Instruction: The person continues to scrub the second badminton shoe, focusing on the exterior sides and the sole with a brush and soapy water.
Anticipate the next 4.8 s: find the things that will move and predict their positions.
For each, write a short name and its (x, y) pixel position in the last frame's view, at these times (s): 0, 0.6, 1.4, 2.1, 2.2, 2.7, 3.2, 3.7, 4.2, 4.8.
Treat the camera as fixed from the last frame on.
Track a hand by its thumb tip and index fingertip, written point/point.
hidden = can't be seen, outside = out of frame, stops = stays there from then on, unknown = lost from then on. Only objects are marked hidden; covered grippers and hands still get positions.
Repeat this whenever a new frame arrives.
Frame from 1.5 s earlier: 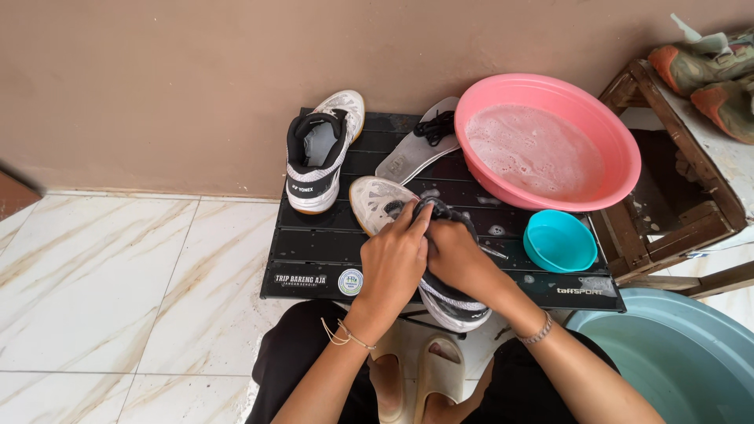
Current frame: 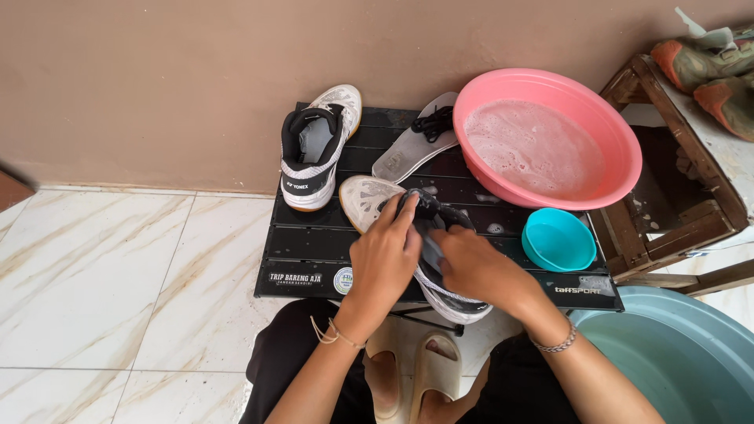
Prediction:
white and black badminton shoe: (415, 247) (418, 249) (422, 252) (423, 251) (422, 252) (425, 254) (426, 253) (422, 255) (412, 242) (397, 255)
pale blue-grey scrub brush: (430, 250) (421, 244) (434, 257) (437, 258) (437, 258) (436, 259) (435, 260) (542, 156) (548, 157) (439, 257)
left hand: (408, 230)/(417, 196) (415, 252)/(416, 203) (416, 253)/(420, 207) (416, 256)/(422, 206) (416, 257)/(425, 206) (415, 257)/(424, 205) (413, 253)/(422, 197) (399, 253)/(414, 220) (484, 307)/(458, 276) (459, 291)/(422, 265)
right hand: (443, 261)/(435, 248) (432, 246)/(423, 243) (441, 261)/(431, 258) (439, 261)/(431, 263) (438, 253)/(435, 261) (429, 252)/(423, 250) (442, 262)/(434, 261) (556, 154)/(566, 128) (555, 154)/(555, 138) (420, 253)/(447, 253)

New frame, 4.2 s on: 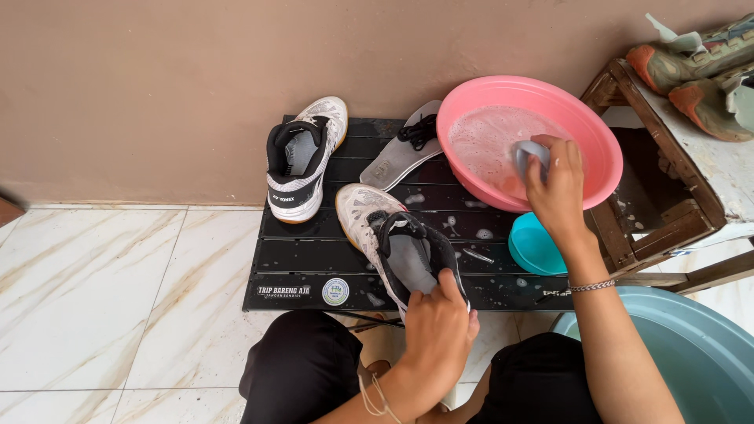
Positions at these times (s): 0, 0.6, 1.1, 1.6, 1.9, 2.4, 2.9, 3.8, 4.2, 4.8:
white and black badminton shoe: (401, 250) (384, 263) (401, 257) (395, 247) (388, 238) (391, 243) (393, 242) (387, 253) (388, 257) (392, 259)
pale blue-grey scrub brush: (530, 161) (424, 264) (413, 264) (464, 209) (456, 211) (435, 222) (444, 201) (459, 191) (471, 191) (464, 208)
left hand: (474, 312)/(447, 282) (445, 297)/(410, 272) (398, 295)/(400, 253) (386, 279)/(407, 255) (380, 276)/(402, 253) (389, 189)/(384, 215) (349, 201)/(380, 216) (384, 253)/(417, 261) (425, 277)/(409, 309) (423, 291)/(386, 315)
right hand: (536, 159)/(536, 143) (406, 261)/(432, 260) (395, 274)/(405, 266) (456, 213)/(463, 204) (445, 216)/(455, 208) (421, 220)/(426, 214) (440, 205)/(447, 195) (452, 189)/(462, 189) (460, 187)/(473, 190) (451, 207)/(460, 209)

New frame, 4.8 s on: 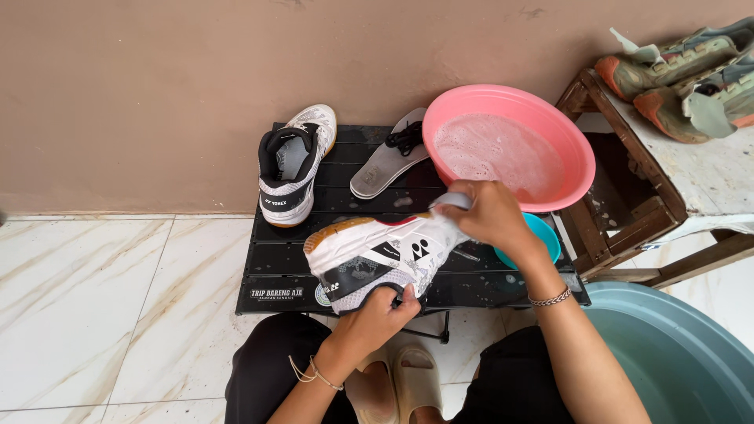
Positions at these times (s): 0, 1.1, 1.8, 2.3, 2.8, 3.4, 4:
white and black badminton shoe: (383, 259) (373, 257) (373, 253) (379, 250) (378, 245) (408, 219) (404, 222)
pale blue-grey scrub brush: (450, 208) (400, 242) (385, 248) (414, 223) (410, 232) (401, 259) (384, 269)
left hand: (414, 290)/(379, 314) (412, 299)/(383, 316) (403, 285)/(387, 308) (407, 268)/(415, 277) (320, 281)/(359, 268) (362, 252)/(388, 244) (365, 261)/(374, 252)
right hand: (438, 208)/(446, 210) (383, 257)/(392, 252) (367, 261)/(378, 258) (406, 228)/(414, 217) (401, 236)/(407, 232) (387, 279)/(389, 275) (373, 286)/(376, 285)

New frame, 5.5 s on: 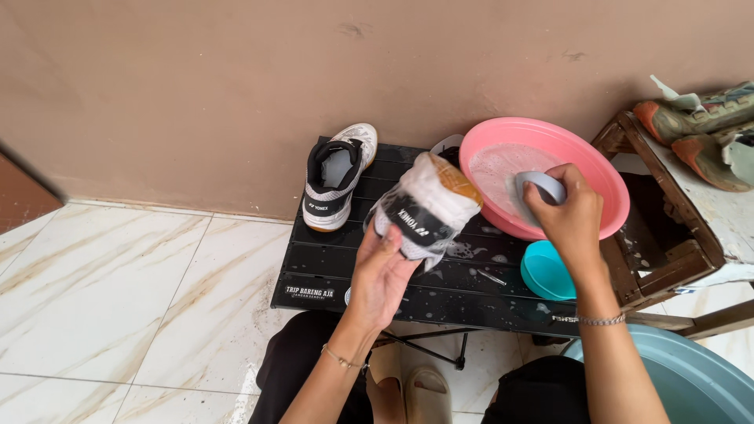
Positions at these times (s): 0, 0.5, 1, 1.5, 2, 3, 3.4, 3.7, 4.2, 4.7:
white and black badminton shoe: (424, 210) (440, 201) (442, 204) (453, 208) (459, 220) (437, 266) (415, 266) (401, 263) (402, 259) (397, 255)
pale blue-grey scrub brush: (536, 193) (502, 234) (474, 263) (491, 255) (539, 255) (546, 265) (456, 273) (430, 267) (468, 245) (480, 235)
left hand: (397, 228)/(398, 192) (435, 227)/(435, 203) (435, 229)/(431, 205) (454, 238)/(436, 215) (469, 256)/(458, 224) (436, 267)/(428, 266) (391, 264)/(384, 268) (371, 252)/(359, 265) (369, 254)/(354, 273) (398, 271)/(378, 266)
right hand: (526, 188)/(544, 180) (483, 228)/(508, 237) (447, 260)/(468, 265) (472, 260)/(488, 272) (513, 250)/(527, 261) (524, 259)/(531, 266) (435, 276)/(443, 277) (406, 272)/(413, 272) (456, 239)/(466, 239) (466, 237)/(475, 231)

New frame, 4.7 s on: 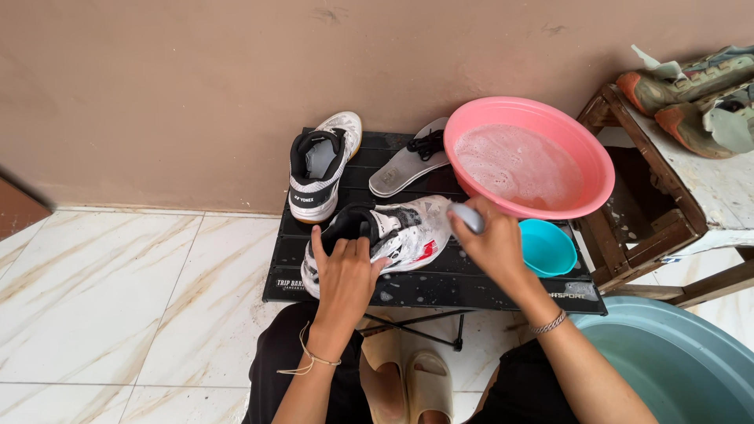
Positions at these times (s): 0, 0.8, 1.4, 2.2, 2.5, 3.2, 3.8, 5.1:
pale blue-grey scrub brush: (464, 217) (470, 209) (508, 167) (434, 204) (441, 204) (457, 205) (460, 254) (460, 254)
left hand: (385, 257)/(364, 254) (381, 227)/(369, 239) (361, 203)/(355, 216) (360, 209)/(354, 232) stops
right hand: (451, 220)/(460, 213) (461, 218)/(468, 207) (500, 170)/(509, 163) (429, 212)/(438, 210) (436, 212)/(440, 210) (449, 211)/(460, 205) (444, 210)/(441, 197) (451, 205)/(433, 200)

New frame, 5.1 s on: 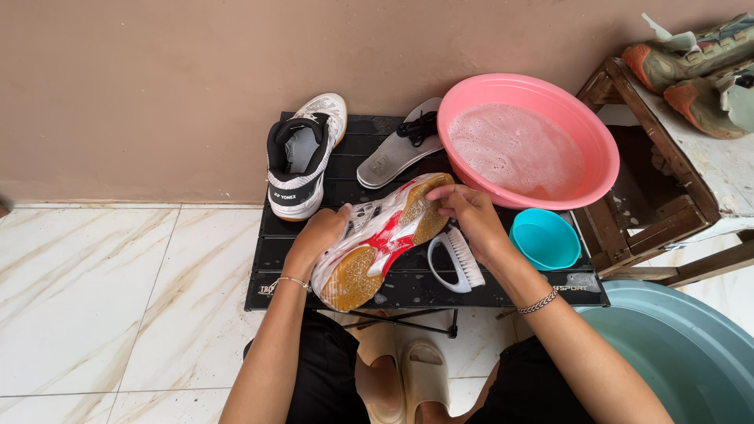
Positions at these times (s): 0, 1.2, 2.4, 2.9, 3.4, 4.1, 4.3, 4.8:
white and black badminton shoe: (382, 240) (380, 228) (388, 225) (383, 225) (383, 220) stops
pale blue-grey scrub brush: (455, 260) (462, 252) (511, 170) (382, 295) (380, 287) (397, 269) (398, 268) (408, 245)
left hand: (350, 208)/(344, 234) (337, 200)/(334, 216) (367, 201)/(356, 224) (358, 200)/(344, 214) (358, 194)/(335, 208) (363, 216)/(330, 205) (383, 271)/(338, 212) (380, 279)/(343, 201)
right hand: (447, 200)/(428, 194) (443, 273)/(442, 273) (500, 168)/(519, 165) (363, 312)/(398, 307) (367, 313)/(393, 302) (381, 282)/(406, 278) (380, 274)/(407, 274) (389, 242)/(417, 257)

